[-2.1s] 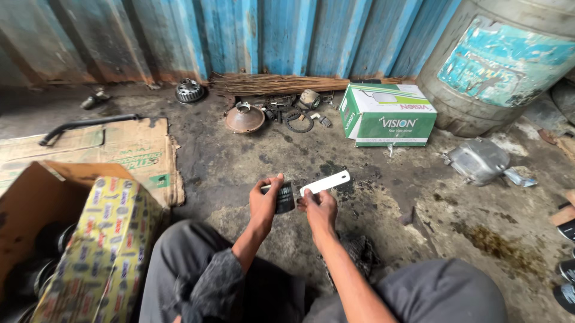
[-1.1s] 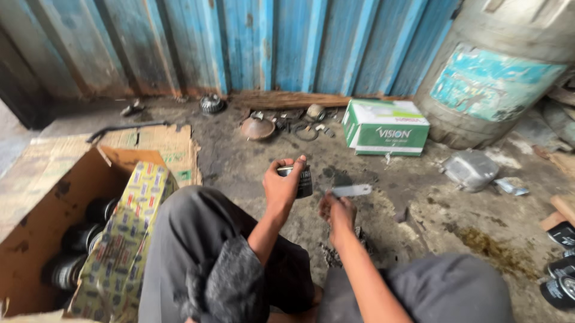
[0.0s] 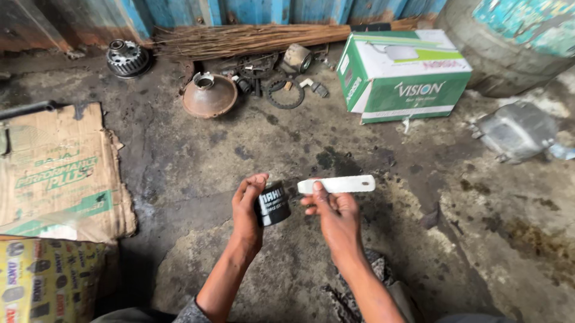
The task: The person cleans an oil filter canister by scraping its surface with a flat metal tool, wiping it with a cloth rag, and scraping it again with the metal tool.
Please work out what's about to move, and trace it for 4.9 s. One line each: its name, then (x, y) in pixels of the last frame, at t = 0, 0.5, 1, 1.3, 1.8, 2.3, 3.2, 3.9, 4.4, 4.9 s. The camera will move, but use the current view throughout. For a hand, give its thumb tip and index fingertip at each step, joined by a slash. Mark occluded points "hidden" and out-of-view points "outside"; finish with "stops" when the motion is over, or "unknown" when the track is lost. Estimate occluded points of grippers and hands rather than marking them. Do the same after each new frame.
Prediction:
black oil filter canister: (273, 205) (269, 220) (275, 221) (276, 222) (279, 224) (281, 226) (281, 201) (279, 225) (246, 182) (254, 187)
flat metal blade: (336, 185) (338, 194) (320, 197) (322, 199) (327, 196) (318, 196) (330, 188) (325, 207) (341, 177) (333, 158)
left hand: (258, 180)/(262, 178) (256, 193)/(261, 194) (265, 194)/(271, 194) (268, 199)/(273, 196) (268, 202)/(274, 196) (275, 207)/(277, 202) (270, 169)/(266, 173) (266, 198)/(266, 205) (231, 156)/(239, 154) (234, 161)/(245, 159)
right hand: (317, 186)/(311, 187) (322, 194)/(314, 198) (294, 205)/(292, 204) (295, 206)/(293, 201) (299, 204)/(296, 197) (296, 205)/(296, 204) (298, 184)/(307, 183) (291, 205)/(296, 217) (308, 182)/(309, 181) (301, 176)/(305, 165)

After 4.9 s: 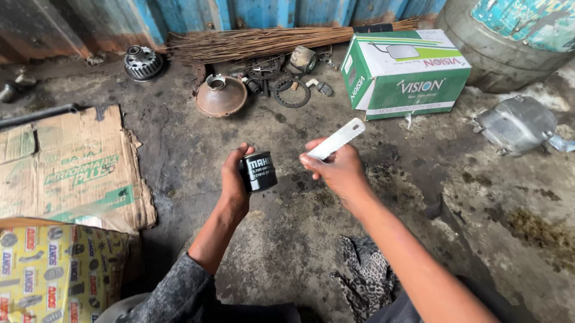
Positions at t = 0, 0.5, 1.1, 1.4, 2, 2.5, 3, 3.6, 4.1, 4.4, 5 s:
black oil filter canister: (259, 171) (258, 173) (256, 169) (251, 167) (246, 162) (267, 173) (279, 181) (334, 177) (340, 173) (328, 165) (328, 174)
flat metal blade: (334, 142) (316, 161) (252, 248) (204, 315) (292, 214) (345, 152) (327, 156) (374, 178) (388, 174) (386, 167) (389, 174)
dark grey cloth: (178, 292) (178, 292) (178, 292) (166, 298) (299, 235) (279, 287) (279, 287) (279, 287) (362, 287) hidden hidden
left hand: (240, 147)/(249, 146) (240, 147)/(249, 149) (237, 142)/(249, 148) (230, 145)/(243, 149) (223, 141)/(237, 145) (251, 151)/(257, 149) (265, 157)/(274, 158) (294, 227)/(284, 215) (364, 318)/(349, 294) outside/(372, 313) (370, 321)/(367, 312)
right hand: (305, 159)/(308, 149) (304, 159)/(294, 169) (260, 190)/(252, 210) (210, 315)/(216, 302) (316, 261)/(317, 256) (331, 147)/(320, 140) (305, 161)/(296, 156) (356, 169)/(332, 166) (364, 165)/(343, 158) (360, 156)/(338, 151) (362, 164)/(341, 160)

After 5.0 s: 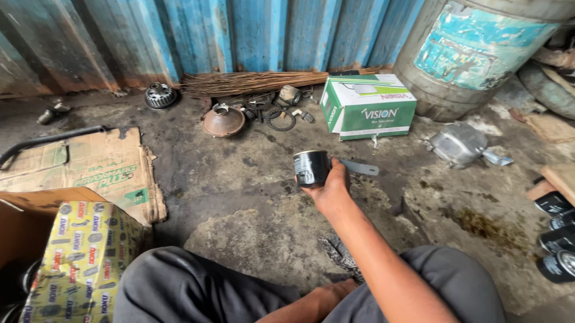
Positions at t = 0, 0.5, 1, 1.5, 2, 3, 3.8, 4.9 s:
black oil filter canister: (312, 169) (330, 187) (316, 180) (287, 207) (269, 206) (268, 199) (277, 208) (269, 207)
flat metal blade: (355, 167) (364, 185) (347, 171) (317, 177) (309, 157) (306, 172) (306, 169) (299, 168)
left hand: (350, 291)/(348, 287) (330, 285)/(333, 276) (280, 235)/(278, 234) (274, 186)/(295, 198) (259, 181)/(278, 195) (257, 182)/(275, 182) (263, 190)/(276, 192) (256, 191)/(273, 194)
right hand: (335, 160)/(321, 158) (347, 178)/(331, 175) (335, 167)/(319, 165) (308, 178)/(287, 177) (293, 183)/(294, 170) (292, 188)/(292, 191) (293, 185)/(293, 196) (286, 186)/(282, 192)

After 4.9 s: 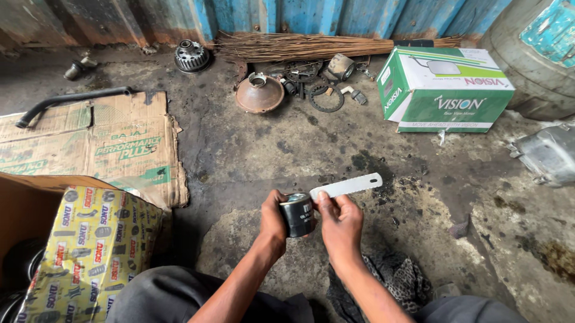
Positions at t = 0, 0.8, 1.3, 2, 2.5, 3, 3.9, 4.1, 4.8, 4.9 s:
black oil filter canister: (297, 215) (296, 209) (298, 207) (315, 197) (293, 190) (292, 191) (285, 193) (285, 189) (293, 195) (296, 196)
flat metal blade: (346, 187) (349, 189) (349, 189) (370, 178) (297, 241) (291, 254) stops
leopard-print rag: (397, 281) (397, 281) (397, 281) (397, 281) (397, 281) (400, 280) (378, 287) (358, 273) (312, 215) (288, 236)
left hand: (283, 193)/(304, 199) (279, 191)/(289, 201) (283, 182)/(298, 186) (334, 210)/(310, 175) (308, 195)/(283, 172) (312, 189)/(282, 170) (295, 180)/(277, 175) (294, 177)/(278, 174) (280, 176)/(290, 170) (277, 172)/(299, 174)
right hand: (321, 195)/(316, 201) (323, 195)/(317, 200) (323, 198)/(319, 200) (343, 185)/(337, 188) (308, 247)/(307, 247) (359, 258)/(360, 231) (354, 271)/(359, 242) (335, 242)/(338, 237) (357, 182)/(348, 168) (307, 196)/(312, 181)

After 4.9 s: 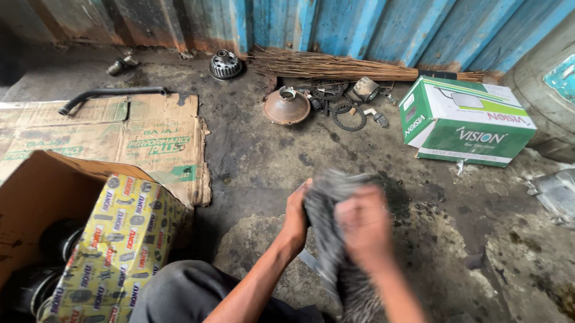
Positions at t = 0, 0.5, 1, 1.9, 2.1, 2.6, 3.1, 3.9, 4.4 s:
black oil filter canister: (322, 205) (331, 211) (350, 202) (376, 194) (370, 194) (352, 200) (346, 208) hidden hidden
leopard-print rag: (340, 238) (361, 211) (383, 215) (375, 210) (367, 209) (366, 206) (362, 192) (357, 206) (349, 212)
left hand: (307, 180)/(326, 185) (345, 200)/(339, 190) (330, 187)/(325, 174) (327, 184)/(344, 193) (331, 205)/(337, 185) (336, 191)/(330, 177) (361, 215)/(323, 185) (338, 207)/(329, 199) (313, 200)/(331, 209)
right hand: (338, 205)/(342, 192) (372, 199)/(349, 192) (383, 195)/(347, 184) (410, 190)/(382, 176) (403, 190)/(373, 177) (383, 190)/(358, 196) (373, 204)/(351, 182) (358, 192)/(347, 207) (333, 223)/(338, 204)

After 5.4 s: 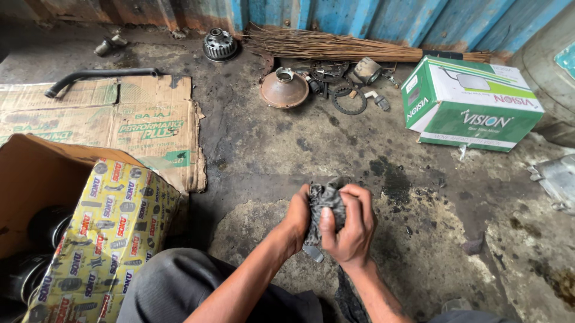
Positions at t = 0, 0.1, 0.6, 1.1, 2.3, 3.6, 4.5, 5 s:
leopard-print rag: (323, 206) (334, 202) (334, 197) (340, 197) (339, 197) (331, 203) (331, 205) (324, 219)
left hand: (311, 191)/(328, 202) (312, 182)/(318, 192) (328, 192)/(323, 177) (335, 194)/(329, 183) (332, 184)/(321, 179) (322, 190)/(327, 194) (324, 195)/(319, 197) (315, 194)/(318, 198)
right hand: (328, 211)/(340, 198) (345, 204)/(347, 193) (356, 190)/(347, 186) (363, 191)/(348, 186) (362, 191)/(345, 195) (336, 202)/(341, 197) (342, 199)/(333, 202) (337, 203)/(337, 204)

